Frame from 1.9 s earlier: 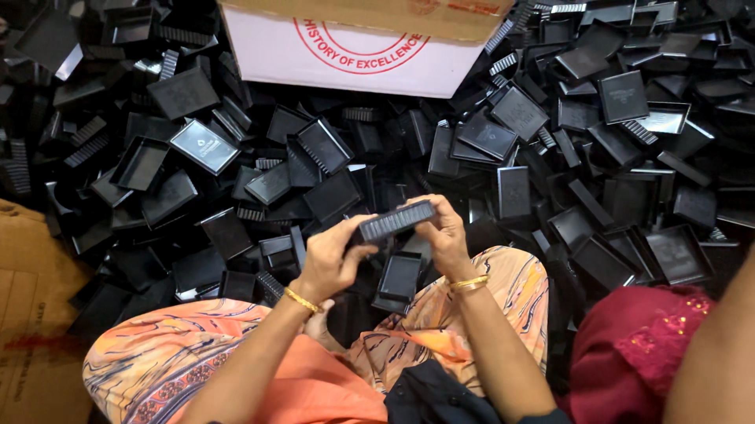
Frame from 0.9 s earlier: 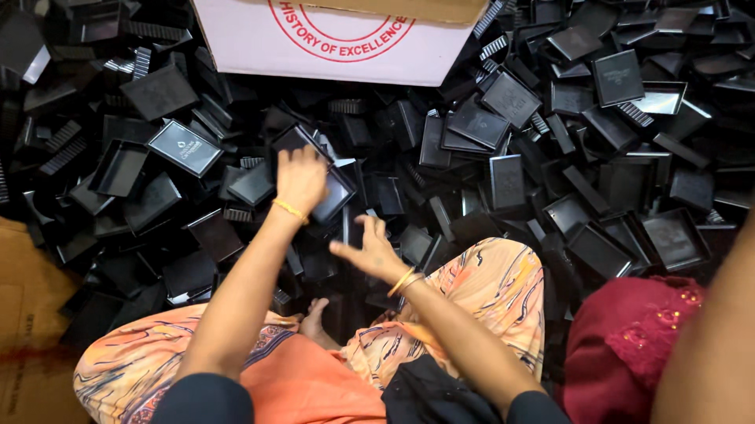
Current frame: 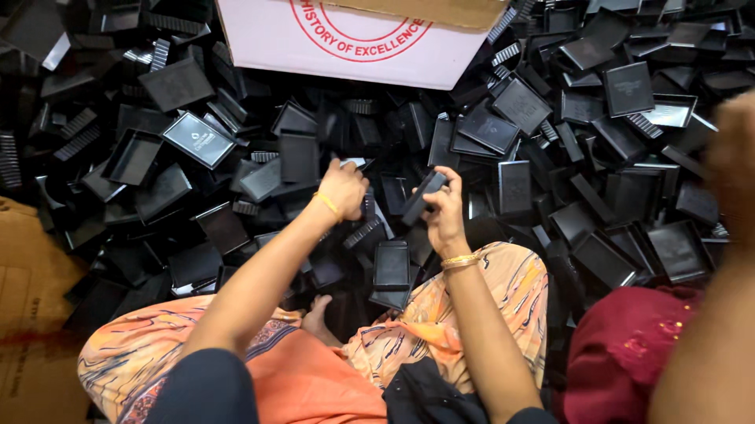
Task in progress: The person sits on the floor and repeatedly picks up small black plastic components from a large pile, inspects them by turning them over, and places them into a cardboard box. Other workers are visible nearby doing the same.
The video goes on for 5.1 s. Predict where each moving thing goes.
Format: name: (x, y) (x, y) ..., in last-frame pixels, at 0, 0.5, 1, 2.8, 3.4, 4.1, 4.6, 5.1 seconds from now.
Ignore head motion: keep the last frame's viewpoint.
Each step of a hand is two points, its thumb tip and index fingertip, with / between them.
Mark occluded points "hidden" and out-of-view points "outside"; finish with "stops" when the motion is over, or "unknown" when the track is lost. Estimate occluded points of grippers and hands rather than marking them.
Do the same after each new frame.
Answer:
black plastic case half: (422, 197) (391, 203) (432, 187) hidden hidden hidden hidden hidden
left hand: (356, 204)/(357, 187) (395, 222)/(383, 191) (385, 208)/(400, 185) unknown
right hand: (428, 195)/(438, 166) (402, 200)/(409, 164) (442, 180)/(460, 156) (379, 218)/(392, 204) (406, 216)/(420, 174) (409, 226)/(410, 166) (414, 189)/(414, 171) (365, 211)/(375, 205)

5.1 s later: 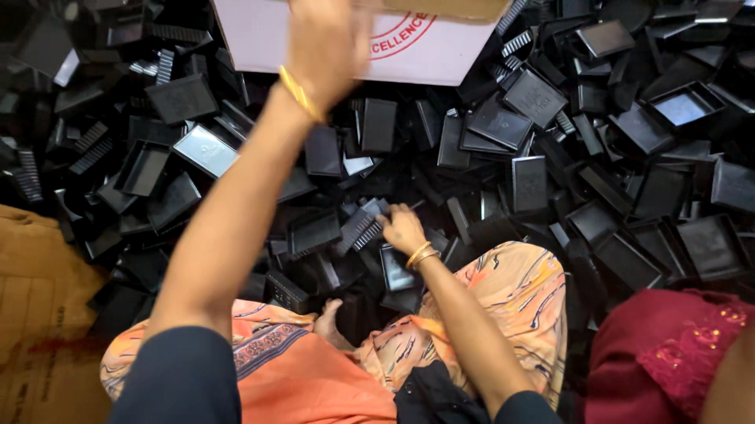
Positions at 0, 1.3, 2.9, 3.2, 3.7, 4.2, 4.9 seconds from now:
black plastic case with ribbed edge: hidden hidden hidden hidden (292, 230) (365, 224) (366, 216)
left hand: (361, 18)/(357, 16) (363, 224)/(346, 180) (354, 27)/outside (336, 179)/(324, 155) (311, 231)/(276, 196) (372, 245)/(353, 196) (379, 243)/(358, 193)
right hand: (375, 212)/(385, 204) (382, 220)/(386, 171) (356, 218)/(364, 197) (349, 242)/(354, 216) (383, 253)/(391, 237) (372, 261)/(373, 188) (380, 234)/(375, 187)

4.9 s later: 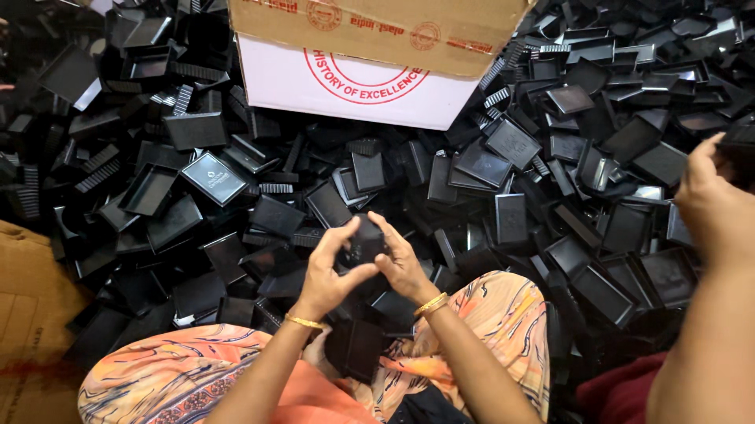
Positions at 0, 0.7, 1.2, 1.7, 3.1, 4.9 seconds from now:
black plastic case with ribbed edge: (365, 241) (378, 244) (399, 257) hidden hidden hidden
left hand: (376, 269)/(357, 218) (389, 273)/(380, 224) (389, 278)/(385, 250) (385, 71)/(352, 43) (289, 354)/(285, 286) (374, 119)/(379, 107)
right hand: (378, 260)/(373, 214) (402, 243)/(390, 209) (449, 217)/(422, 241) (384, 241)/(400, 217) (388, 264)/(395, 237) (371, 320)/(377, 288)

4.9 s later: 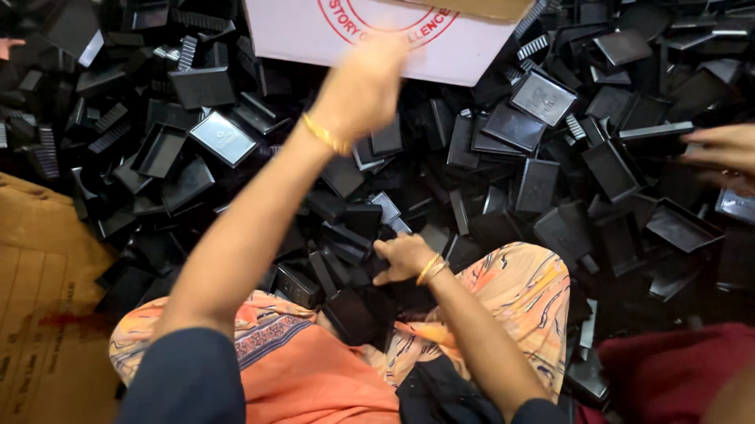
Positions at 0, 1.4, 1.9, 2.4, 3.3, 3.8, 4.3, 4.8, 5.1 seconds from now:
black plastic case with ribbed edge: hidden (535, 192) (523, 191) (441, 196) (455, 200) (461, 207) hidden hidden hidden
right hand: (379, 284)/(386, 254) (597, 186)/(556, 156) (580, 173)/(536, 154) (488, 191)/(452, 173) (497, 187)/(459, 170) (508, 190)/(479, 200) (389, 258)/(407, 244) (364, 296)/(365, 245) (400, 226)/(405, 179)

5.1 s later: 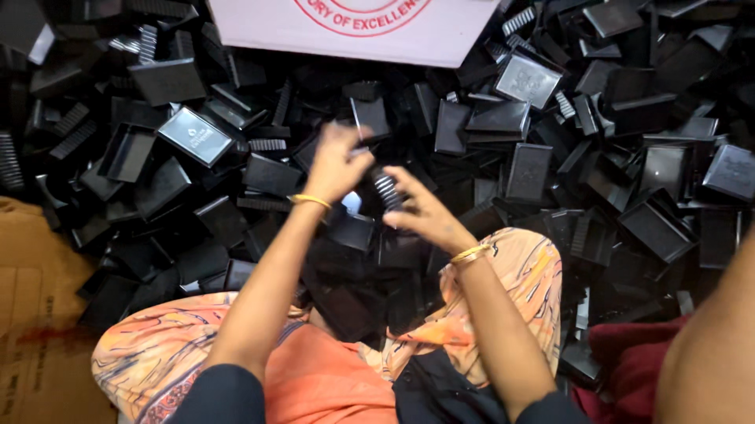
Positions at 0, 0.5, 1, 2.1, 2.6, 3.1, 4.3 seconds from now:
black plastic case with ribbed edge: (385, 191) (449, 176) (419, 181) (417, 170) hidden hidden hidden
black plastic case: (498, 118) (498, 118) (498, 118) (498, 118) (491, 118) (512, 157) (415, 171)
left hand: (364, 153)/(366, 129) (373, 159)/(380, 144) (432, 200)/(408, 161) (399, 189)/(396, 162) outside (433, 113)/(443, 105) (414, 194)/(408, 149)
right hand: (388, 218)/(392, 169) (458, 161)/(460, 135) (455, 184)/(443, 156) (444, 171)/(430, 151) (485, 128)/(509, 100) (503, 160)/(531, 130) (437, 188)/(445, 144)

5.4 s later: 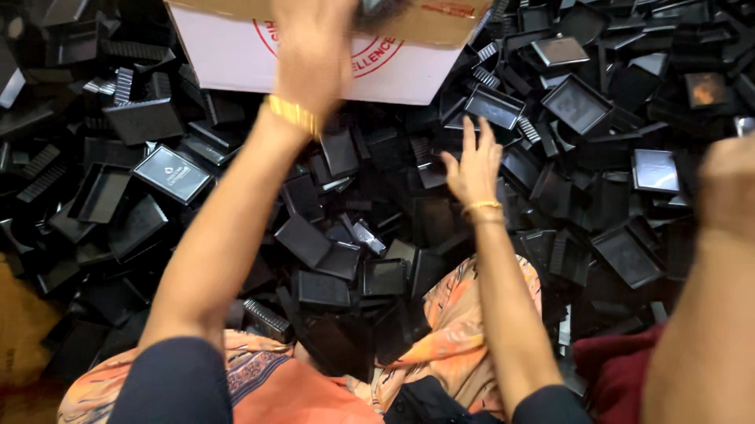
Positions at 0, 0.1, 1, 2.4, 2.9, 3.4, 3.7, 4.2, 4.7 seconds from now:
black plastic case with ribbed edge: (458, 148) (458, 148) (393, 226) (408, 194) (403, 193) hidden hidden hidden hidden
black plastic case half: hidden hidden hidden hidden (512, 147) (501, 147) (506, 149) (438, 211) (420, 206)
left hand: (348, 24)/outside (355, 27)/outside (395, 211)/(387, 189) (399, 221)/(388, 181) (389, 210)/(378, 188) (400, 70)/(411, 43) (445, 188)/(449, 143) (388, 218)/(398, 186) (405, 246)/(407, 188)
right hand: (442, 159)/(463, 124) (448, 170)/(466, 141) (394, 238)/(393, 182) (430, 196)/(429, 159) (416, 196)/(419, 181) (474, 166)/(508, 120) (481, 147)/(527, 127) (457, 191)/(456, 170) (433, 221)/(452, 156)

